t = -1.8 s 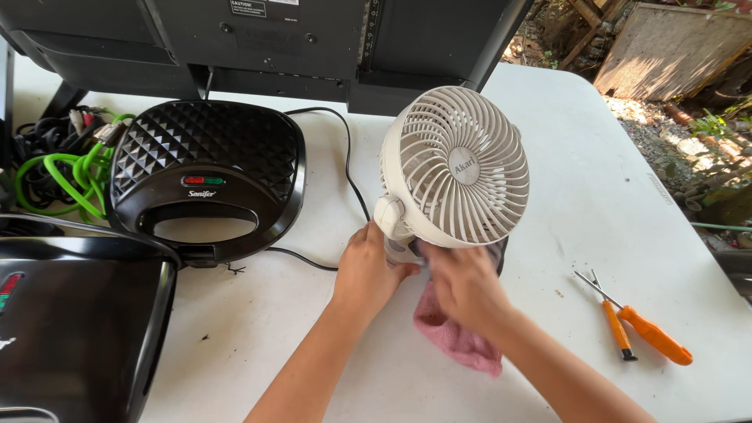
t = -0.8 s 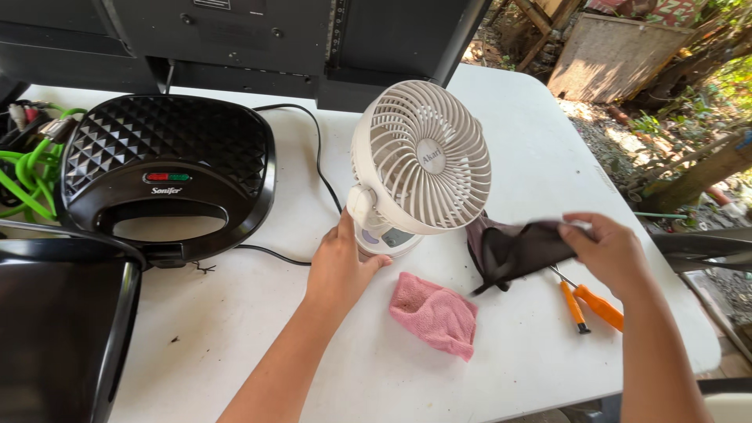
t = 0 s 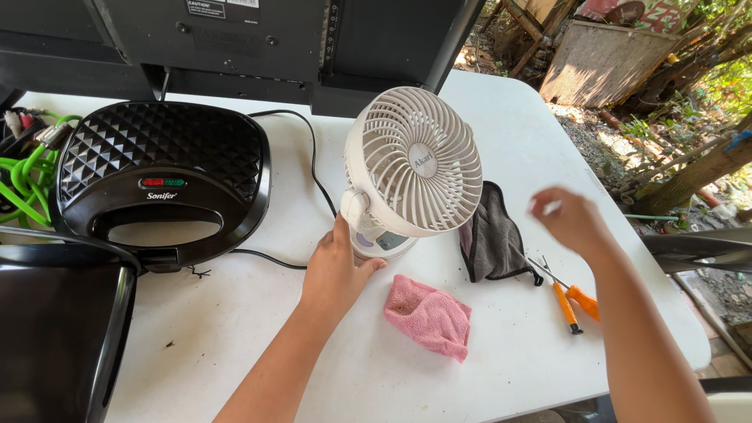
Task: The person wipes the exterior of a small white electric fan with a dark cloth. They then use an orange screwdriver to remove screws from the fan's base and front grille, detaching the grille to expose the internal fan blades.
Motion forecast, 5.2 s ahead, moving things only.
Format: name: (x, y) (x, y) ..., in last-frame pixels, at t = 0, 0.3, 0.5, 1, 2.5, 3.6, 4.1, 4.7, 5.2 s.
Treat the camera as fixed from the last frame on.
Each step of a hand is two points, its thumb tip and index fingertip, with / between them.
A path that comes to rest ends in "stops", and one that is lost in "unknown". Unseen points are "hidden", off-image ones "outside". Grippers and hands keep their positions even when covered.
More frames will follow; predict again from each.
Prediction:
dark gray cloth: (493, 241) (493, 241) (501, 230) (476, 225) (417, 275) (425, 264) (461, 251) (419, 269) (423, 275)
left hand: (385, 265)/(346, 211) (383, 265)/(346, 208) (383, 267)/(345, 209) (377, 265)/(335, 205) (371, 263)/(329, 211) (366, 265)/(327, 209) (366, 267)/(329, 210) (363, 264)/(329, 209) (357, 266)/(346, 231)
right hand: (532, 218)/(535, 200) (490, 283)/(483, 261) (522, 217)/(524, 215) (421, 202)/(425, 191) (405, 242)/(404, 241) (414, 235)/(407, 222) (395, 252)/(386, 229) (407, 236)/(400, 222) (400, 253)/(391, 241)

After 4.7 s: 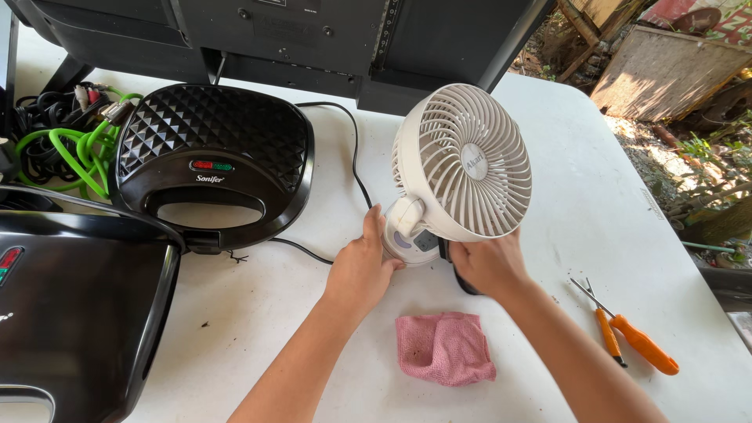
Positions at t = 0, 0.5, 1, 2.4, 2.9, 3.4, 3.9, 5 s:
small white electric fan: (456, 177) (456, 175) (458, 172) (457, 174) (456, 173) (455, 173) (452, 176) (428, 178)
dark gray cloth: (462, 276) (466, 283) (458, 293) (488, 276) (465, 278) (499, 262) (483, 260) (457, 258)
left hand: (403, 263)/(373, 204) (395, 264)/(388, 228) (391, 265)/(392, 234) (372, 262)/(391, 234) (397, 275)/(392, 238) (398, 268)/(392, 235) (403, 274)/(389, 238) (396, 270)/(366, 227)
right hand: (450, 240)/(445, 224) (441, 257)/(433, 243) (434, 264)/(429, 255) (484, 226)/(467, 209) (434, 265)/(426, 255) (427, 266)/(422, 262) (457, 218)/(457, 191) (422, 215)/(421, 197)

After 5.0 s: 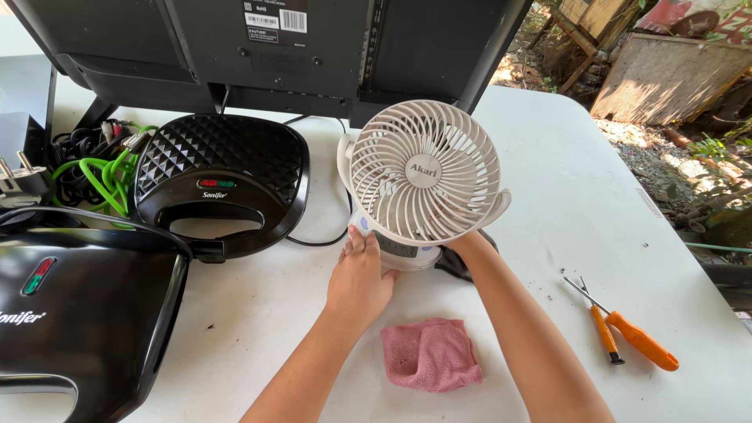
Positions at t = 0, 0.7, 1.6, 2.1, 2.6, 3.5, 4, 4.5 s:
small white electric fan: (421, 186) (434, 185) (441, 184) (433, 184) (435, 190) (447, 192) (453, 196) (459, 195)
dark gray cloth: (456, 263) (451, 276) (468, 291) (459, 261) (473, 315) (475, 295) (464, 303) (489, 286)
left hand: (394, 273)/(366, 234) (369, 271)/(370, 229) (361, 264)/(369, 230) (424, 301)/(380, 239) (434, 294)/(375, 216) (418, 297)/(371, 220) (419, 297)/(370, 225) (416, 301)/(374, 226)
right hand: (420, 223)/(419, 206) (429, 265)/(418, 245) (448, 262)/(445, 249) (424, 204)/(422, 192) (422, 252)/(421, 239) (455, 234)/(456, 213) (443, 262)/(437, 243) (449, 179)/(448, 166)

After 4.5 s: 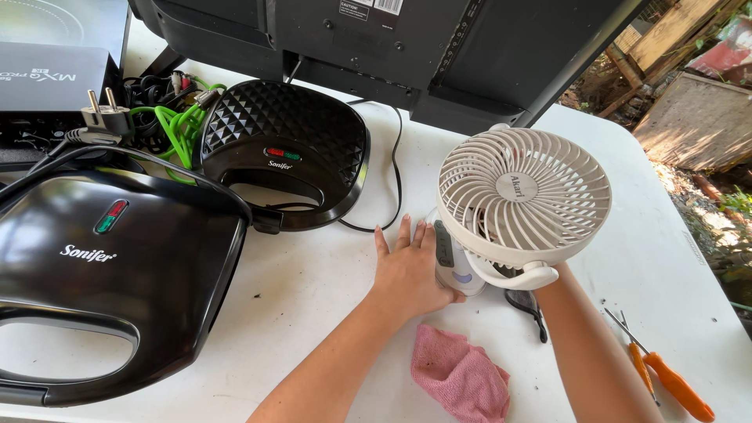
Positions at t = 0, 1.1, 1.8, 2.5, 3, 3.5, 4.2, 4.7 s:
small white electric fan: (519, 207) (515, 208) (510, 203) (513, 205) (511, 200) (518, 197) (456, 190) (470, 208)
dark gray cloth: (523, 301) (507, 308) (541, 309) (496, 328) (494, 324) (513, 304) (502, 295) (509, 298)
left hand: (459, 305)/(424, 225) (456, 305)/(422, 225) (435, 288)/(431, 224) (440, 286)/(445, 244) (439, 286)/(446, 241) (517, 283)/(489, 223) (430, 210)/(431, 196) (433, 219)/(431, 216)
right hand: (497, 189)/(497, 175) (478, 227)/(473, 213) (456, 288)/(460, 274) (461, 291)/(462, 278) (472, 292)/(471, 277) (506, 253)/(501, 233) (502, 241)/(495, 236) (490, 262)/(483, 254)

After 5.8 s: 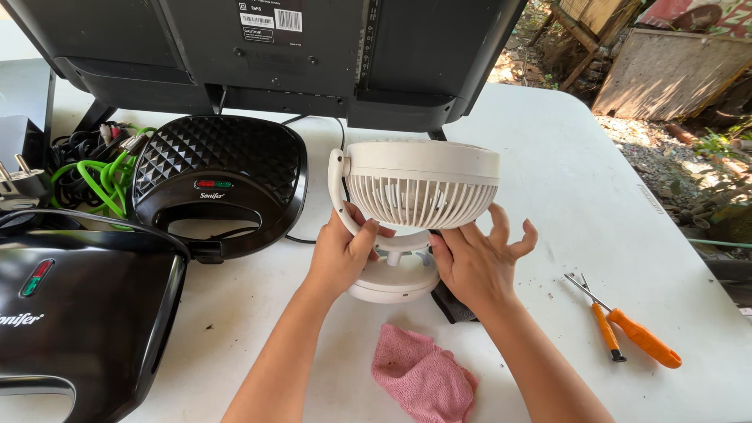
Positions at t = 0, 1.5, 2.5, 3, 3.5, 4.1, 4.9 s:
small white electric fan: (411, 208) (418, 208) (411, 211) (421, 215) (421, 214) (424, 215) (393, 198)
dark gray cloth: (454, 302) (483, 281) (488, 281) (474, 289) (449, 317) (478, 298) (472, 289)
left hand: (374, 219)/(367, 220) (380, 231)/(369, 224) (373, 232)/(369, 212) (387, 246)/(370, 228) (383, 249)/(373, 229) (386, 250)/(370, 230) (363, 218)/(372, 224)
right hand: (439, 235)/(442, 225) (407, 256)/(400, 236) (451, 267)/(438, 249) (394, 285)/(387, 270) (404, 287)/(401, 262) (392, 315)/(380, 288) (404, 295)/(401, 271)

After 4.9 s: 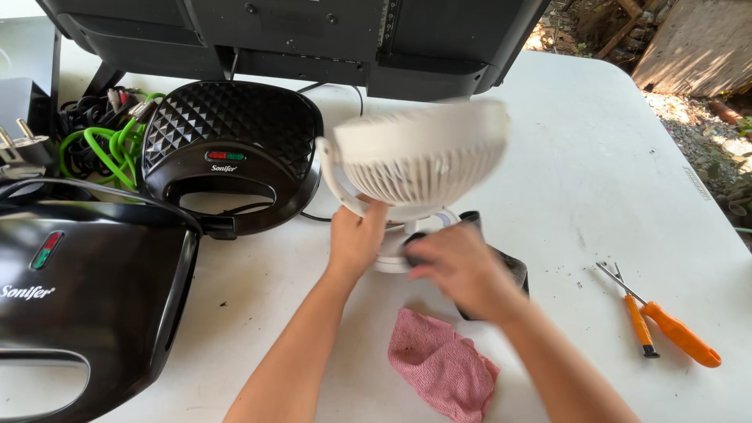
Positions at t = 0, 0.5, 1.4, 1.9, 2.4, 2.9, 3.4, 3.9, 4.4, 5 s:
small white electric fan: (411, 176) (392, 153) (379, 155) (304, 153) (330, 142) (407, 192) (410, 192) (403, 178) (371, 162) (276, 115)
dark gray cloth: (493, 276) (494, 272) (473, 277) (423, 290) (491, 253) (517, 255) stops
large orange screwdriver: (665, 322) (665, 322) (665, 322) (665, 322) (665, 322) (665, 322) (665, 322) (650, 305) (652, 297) (467, 189)
small orange screwdriver with black cap: (638, 320) (638, 320) (638, 320) (638, 320) (638, 320) (638, 320) (638, 320) (638, 320) (636, 295) (431, 238)
left hand: (379, 197)/(388, 203) (373, 189)/(384, 202) (371, 203)/(397, 205) (338, 199)/(368, 196) (341, 190)/(365, 193) (368, 202)/(380, 193) (379, 201)/(387, 206) (380, 207)/(393, 213) (358, 201)/(375, 202) (295, 177)/(316, 169)
right hand: (420, 279)/(418, 254) (404, 270)/(400, 266) (517, 194)/(483, 182) (428, 236)/(392, 243) (568, 189)/(543, 176) (540, 189)/(525, 171) (654, 204)/(658, 225) (659, 324)/(661, 298) (627, 301)/(642, 296) (460, 207)/(467, 192)

